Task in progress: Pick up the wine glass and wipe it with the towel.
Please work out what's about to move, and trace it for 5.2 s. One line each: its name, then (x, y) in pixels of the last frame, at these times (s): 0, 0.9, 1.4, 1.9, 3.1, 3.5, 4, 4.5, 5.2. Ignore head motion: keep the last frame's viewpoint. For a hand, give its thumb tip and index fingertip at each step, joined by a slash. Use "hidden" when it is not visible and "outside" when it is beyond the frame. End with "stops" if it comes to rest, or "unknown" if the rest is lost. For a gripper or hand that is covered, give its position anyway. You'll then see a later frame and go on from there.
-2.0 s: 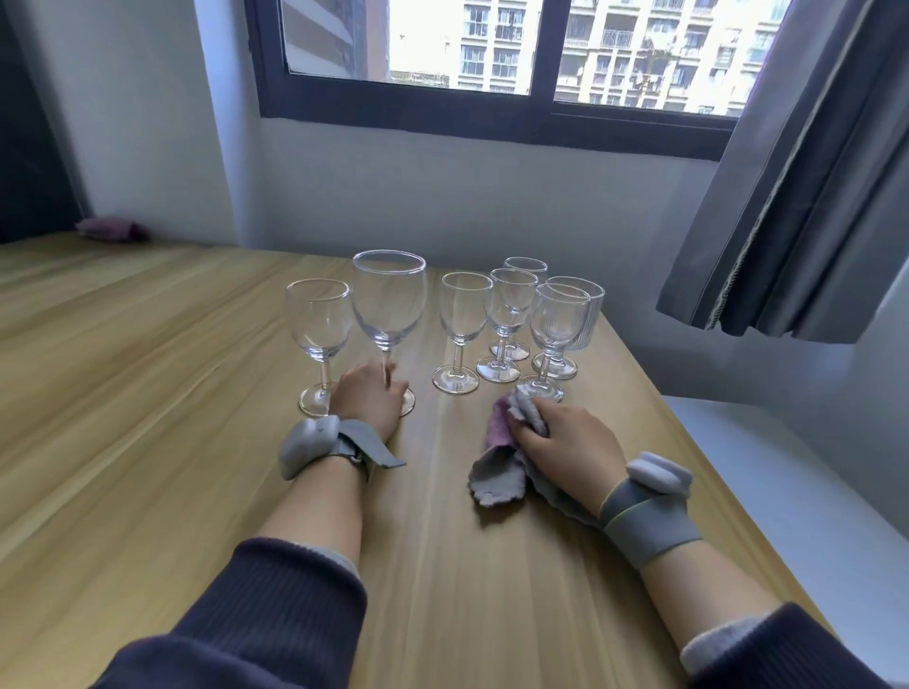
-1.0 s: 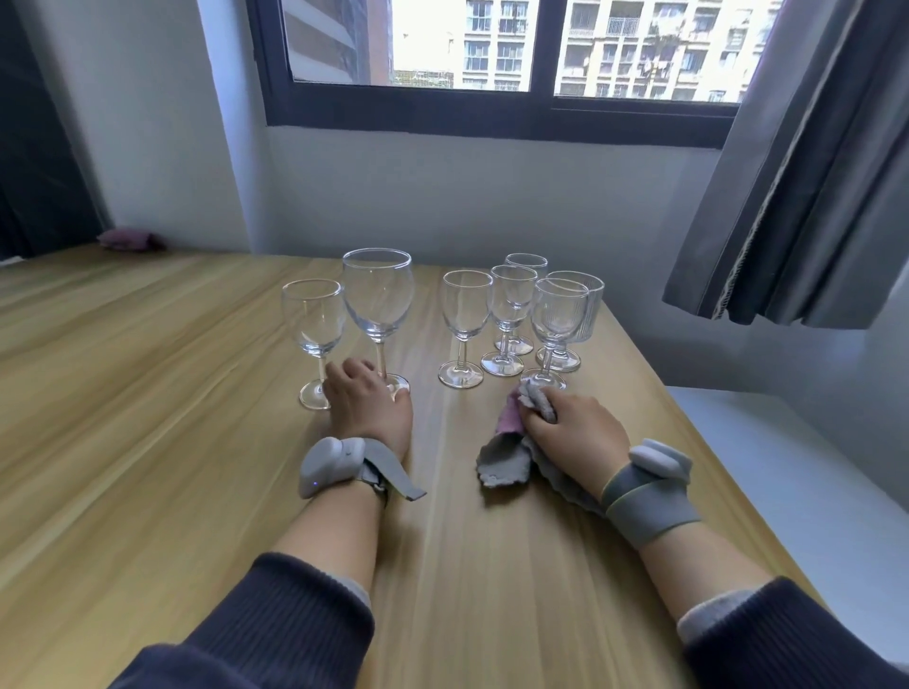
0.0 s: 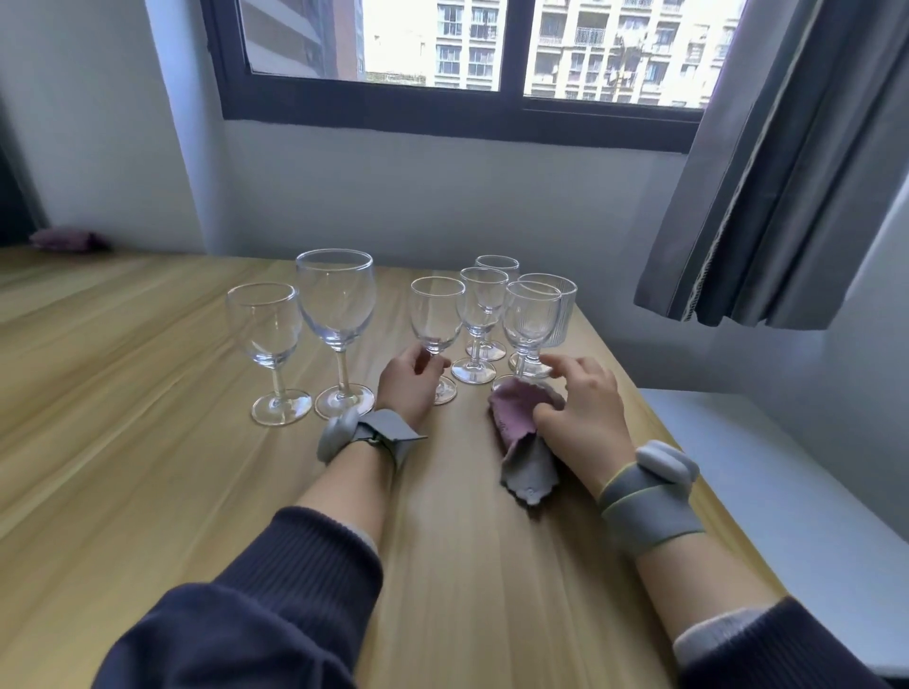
small wine glass: (436, 327) (459, 355) (490, 358) (489, 354) (490, 379) stops
pink and gray towel: (524, 433) (578, 375) (595, 362) (617, 359) (520, 359) (530, 358) (523, 369) (528, 363) (536, 354)
left hand: (445, 358)/(452, 359) (443, 375)/(441, 388) (456, 372)/(463, 377) (453, 364)/(460, 369) (459, 367)/(467, 375) (468, 380)/(480, 380) (464, 377)/(468, 380) (465, 375)/(473, 375) (427, 329)/(448, 385)
right hand: (548, 402)/(537, 358) (578, 354)/(579, 336) (639, 327)/(621, 314) (670, 322)/(654, 322) (519, 360)/(519, 347) (508, 373)/(512, 364) (515, 367)/(519, 364) (499, 400)/(512, 399) (512, 377)/(516, 373)

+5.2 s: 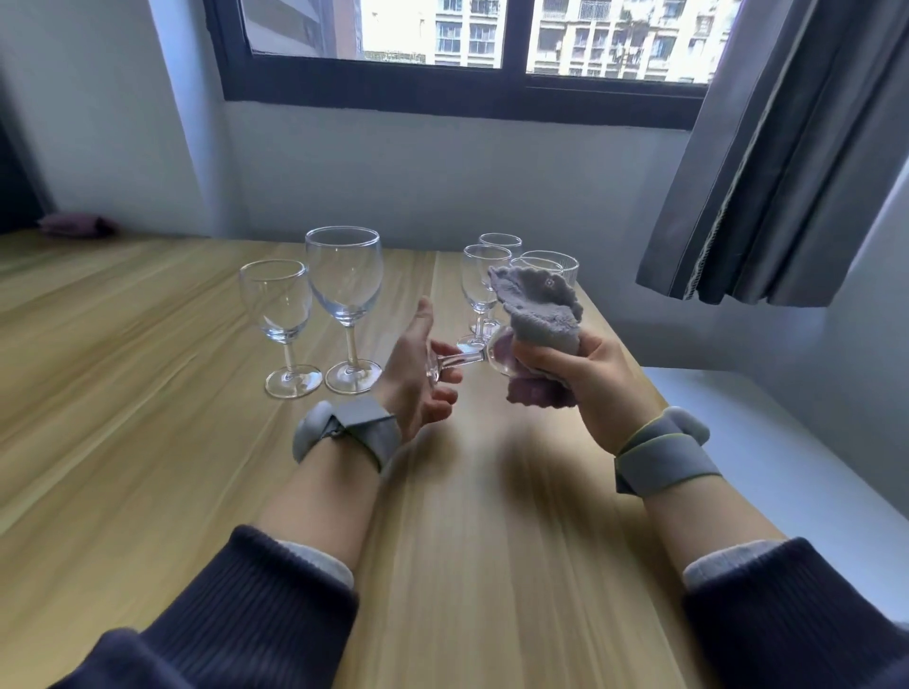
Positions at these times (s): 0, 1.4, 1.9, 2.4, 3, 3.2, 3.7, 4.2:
small wine glass: (497, 354) (514, 353) (519, 360) (504, 349) (485, 334) (482, 335) (484, 336) (491, 345)
pink and gray towel: (538, 325) (569, 314) (563, 354) (586, 300) (563, 331) (557, 333) (517, 357) (570, 338)
left hand: (433, 303)/(453, 357) (449, 342)/(449, 354) (462, 334)/(470, 336) (439, 357)/(445, 361) (421, 351)/(430, 355) (420, 351)/(425, 357) (422, 340)/(438, 344) (419, 335)/(440, 334)
right hand: (515, 347)/(519, 344) (552, 304)/(545, 331) (565, 320)/(549, 350) (569, 309)/(560, 350) (550, 334)/(576, 293) (564, 353)/(540, 311) (534, 324)/(542, 314) (565, 363)/(569, 354)

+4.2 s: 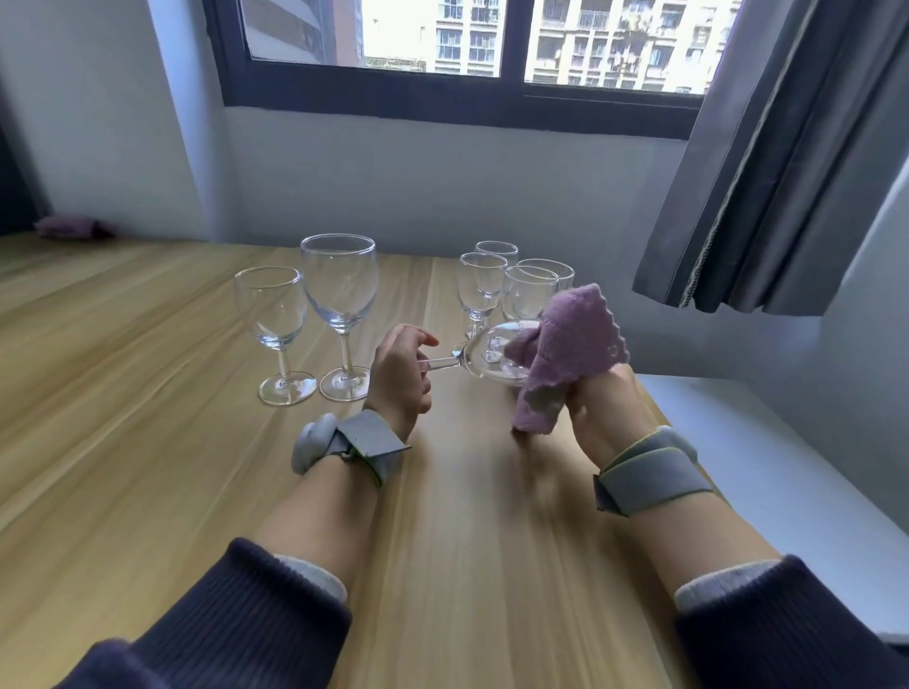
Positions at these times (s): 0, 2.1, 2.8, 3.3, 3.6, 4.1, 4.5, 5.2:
small wine glass: (486, 354) (474, 360) (473, 363) (467, 370) (482, 369) (474, 363) (473, 365) (474, 372)
pink and gray towel: (565, 348) (524, 376) (523, 374) (522, 368) (531, 371) (530, 356) stops
left hand: (415, 343)/(435, 343) (410, 351)/(432, 348) (443, 332)/(450, 334) (429, 364)/(430, 372) (450, 347)/(453, 354) (460, 330)/(467, 331) (453, 347)/(449, 356) (431, 321)/(463, 356)
right hand: (560, 373)/(564, 364) (536, 362)/(520, 345) (502, 346)/(495, 350) (483, 368)/(497, 375) (508, 344)/(510, 343) (509, 327)/(514, 347) (494, 338)/(507, 356) (513, 333)/(516, 353)

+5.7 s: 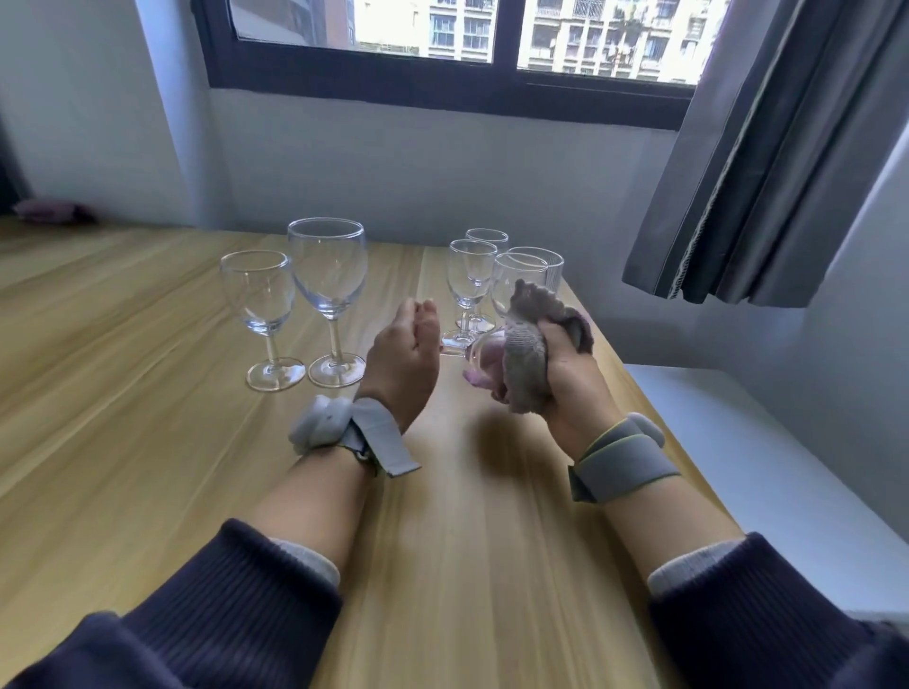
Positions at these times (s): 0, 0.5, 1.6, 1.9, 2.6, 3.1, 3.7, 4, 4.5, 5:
small wine glass: (483, 354) (492, 353) (488, 356) (487, 358) (465, 304) (498, 316) (505, 350) (504, 353) (498, 357) (506, 349)
pink and gray towel: (531, 345) (545, 330) (544, 326) (546, 326) (528, 338) (513, 342) (539, 346) (538, 347) (531, 343) (537, 348)
left hand: (432, 300)/(434, 330) (424, 324)/(436, 351) (418, 343)/(431, 354) (423, 352)/(433, 359) (402, 336)/(411, 347) (433, 353)/(443, 368) (468, 334)/(466, 342) (465, 337)/(463, 345) (452, 369)/(467, 383) (465, 301)/(465, 338)
right hand: (530, 316)/(527, 320) (554, 294)/(539, 310) (559, 299)/(554, 337) (552, 302)/(550, 336) (539, 335)/(530, 316) (498, 324)/(495, 309) (544, 309)/(528, 326) (541, 311)/(533, 328) (529, 312)/(520, 311) (537, 311)/(528, 319)

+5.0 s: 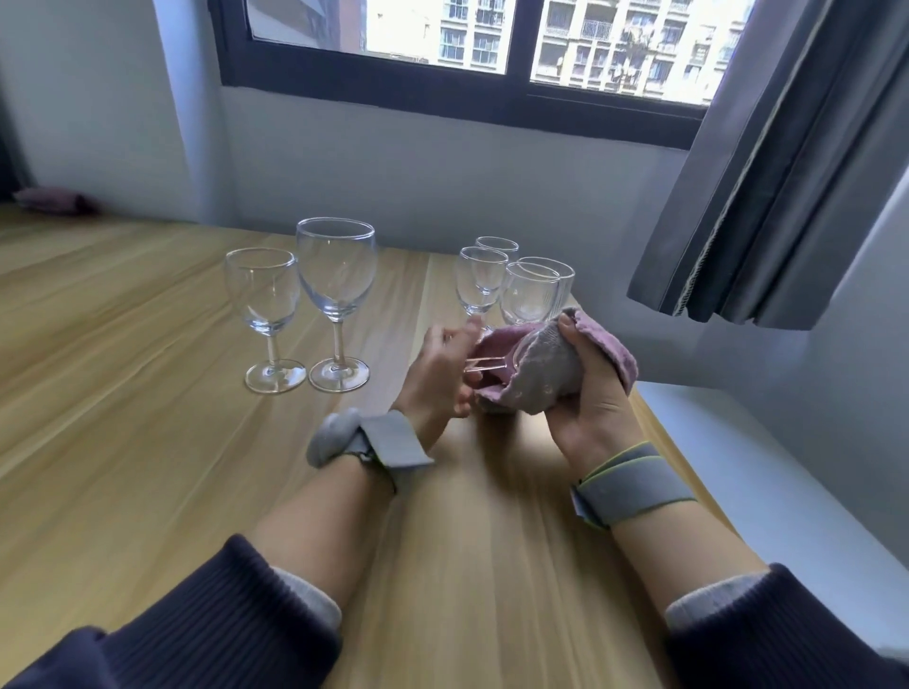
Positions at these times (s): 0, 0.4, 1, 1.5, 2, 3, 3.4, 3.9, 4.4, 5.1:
left hand: (476, 309)/(474, 347) (467, 344)/(471, 382) (474, 328)/(497, 374) (495, 388)/(496, 360) (524, 407)/(515, 363) (511, 347)/(509, 360) (493, 346)/(496, 377) (531, 398)/(513, 352) (516, 371)/(510, 365) (504, 370)/(502, 374)
right hand: (549, 323)/(539, 331) (541, 324)/(542, 318) (558, 317)/(545, 325) (562, 316)/(543, 328) (563, 315)/(546, 325) (550, 309)/(534, 320) (555, 318)/(545, 319) (572, 311)/(569, 319) (566, 315)/(552, 312) (574, 314)/(577, 317)

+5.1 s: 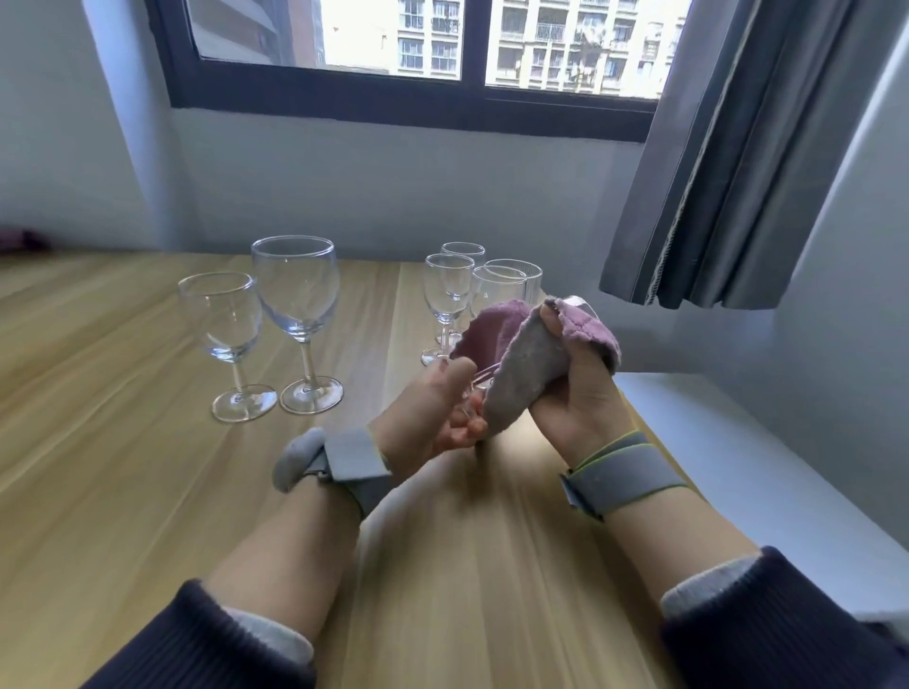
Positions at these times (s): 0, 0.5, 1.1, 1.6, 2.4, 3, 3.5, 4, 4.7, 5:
small wine glass: (500, 367) (503, 368) (484, 372) (509, 374) (514, 355) (549, 337) (504, 346) (473, 381) (460, 376) (427, 364)
pink and gray towel: (530, 357) (534, 362) (520, 355) (535, 372) (500, 369) (500, 392) (518, 387) (515, 384) (508, 379) (476, 376)
left hand: (477, 375)/(475, 379) (499, 397)/(478, 370) (465, 361)/(471, 397) (477, 401)/(474, 370) (429, 327)/(478, 364) (383, 320)/(436, 351) (392, 317)/(429, 335) (494, 363)/(476, 348) (478, 352)/(463, 341) (421, 308)/(413, 334)
right hand: (541, 313)/(543, 316) (541, 323)/(531, 321) (535, 297)/(520, 312) (543, 318)/(527, 338) (506, 329)/(493, 332) (492, 350)/(478, 355) (506, 403)/(517, 368) (499, 395)/(520, 382) (495, 395)/(499, 376) (474, 393)/(477, 405)

